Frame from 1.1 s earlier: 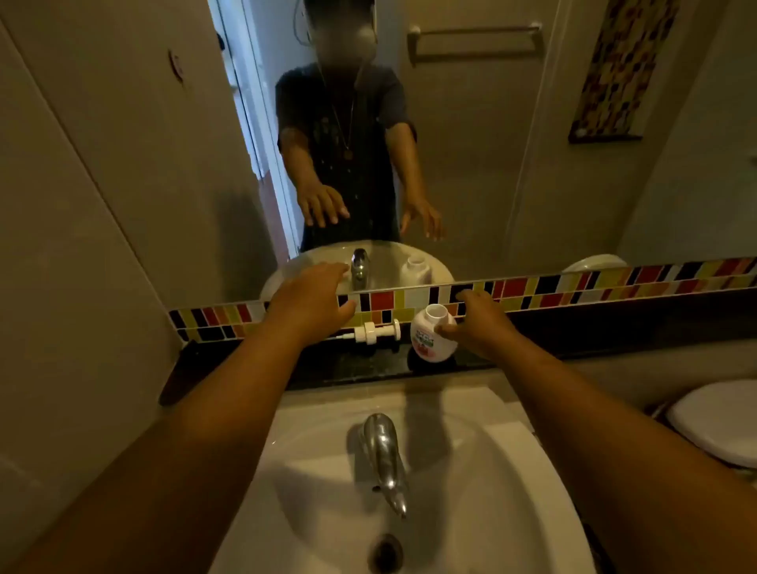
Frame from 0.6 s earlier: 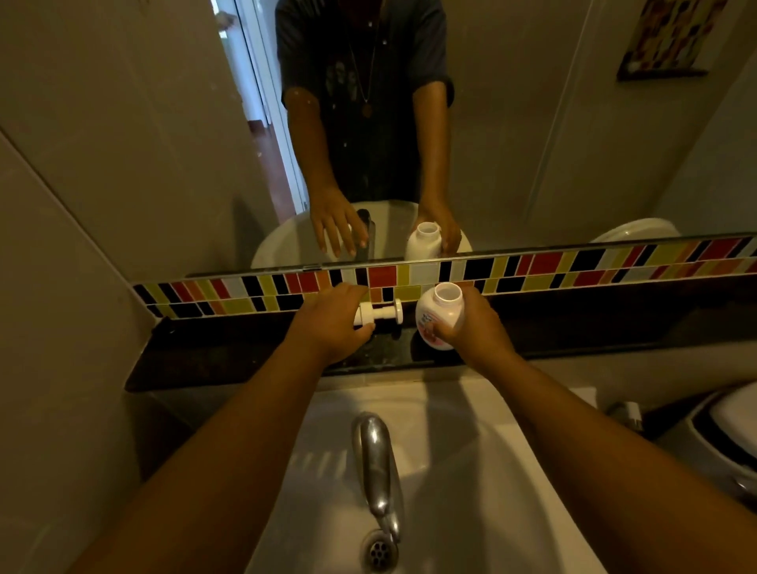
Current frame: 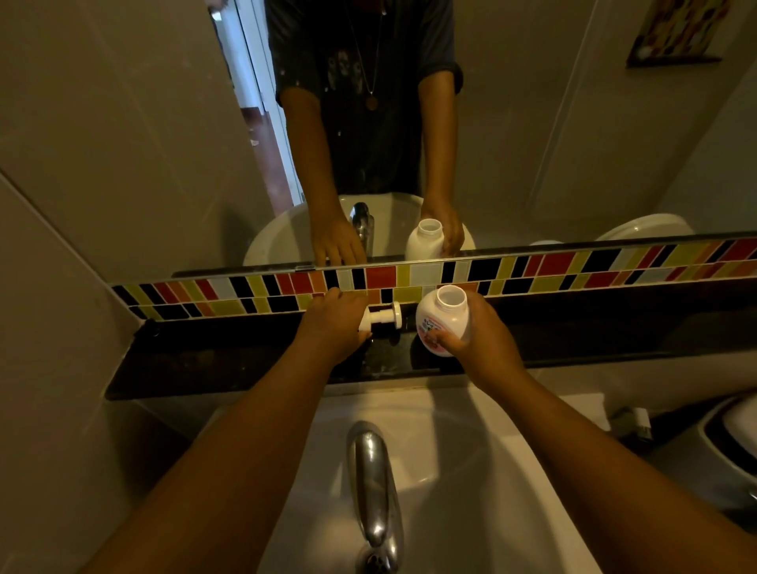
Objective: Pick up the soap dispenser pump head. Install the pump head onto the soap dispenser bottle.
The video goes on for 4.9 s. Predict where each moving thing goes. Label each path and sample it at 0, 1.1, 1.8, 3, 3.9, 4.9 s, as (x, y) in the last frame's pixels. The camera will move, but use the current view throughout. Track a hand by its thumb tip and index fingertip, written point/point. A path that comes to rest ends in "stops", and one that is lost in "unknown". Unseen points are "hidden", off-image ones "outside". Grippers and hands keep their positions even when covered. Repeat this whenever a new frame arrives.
white soap pump head: (377, 317) (367, 235) (395, 286) (395, 287) (393, 287) (377, 288)
white soap bottle with pink label: (442, 322) (392, 328) (393, 332) (394, 332) (393, 332) (378, 330)
left hand: (372, 331)/(367, 302) (378, 254)/(369, 232) (390, 307)/(389, 280) (409, 310)/(392, 271) (400, 310)/(388, 276) (384, 327)/(368, 276)
right hand: (426, 330)/(450, 295) (378, 339)/(399, 307) (382, 342)/(402, 305) (380, 340)/(400, 303) (380, 339)/(398, 301) (371, 346)/(378, 301)

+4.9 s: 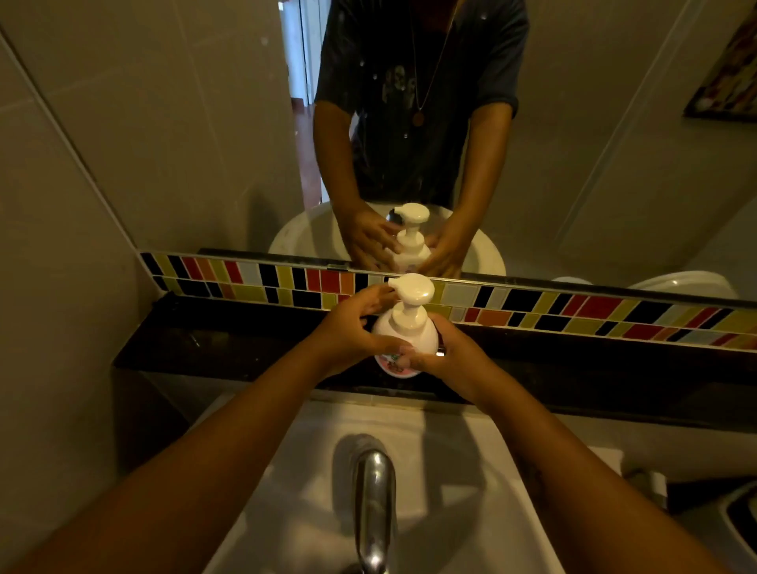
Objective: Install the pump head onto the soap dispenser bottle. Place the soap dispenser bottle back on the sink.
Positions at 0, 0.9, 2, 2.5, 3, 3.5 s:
white soap pump head: (412, 302) (400, 291) (401, 293) (403, 292) (387, 269) (387, 268)
white soap bottle with pink label: (405, 346) (395, 337) (395, 338) (395, 336) (381, 314) (380, 313)
left hand: (413, 345)/(403, 287) (391, 345)/(388, 304) (388, 344)/(388, 307) (382, 354)/(366, 299) (367, 327)/(364, 298) (328, 337)/(312, 313)
right hand: (395, 362)/(408, 314) (395, 293)/(398, 267) (396, 296)/(392, 261) (404, 341)/(415, 292) (386, 324)/(400, 299) (424, 349)/(457, 324)

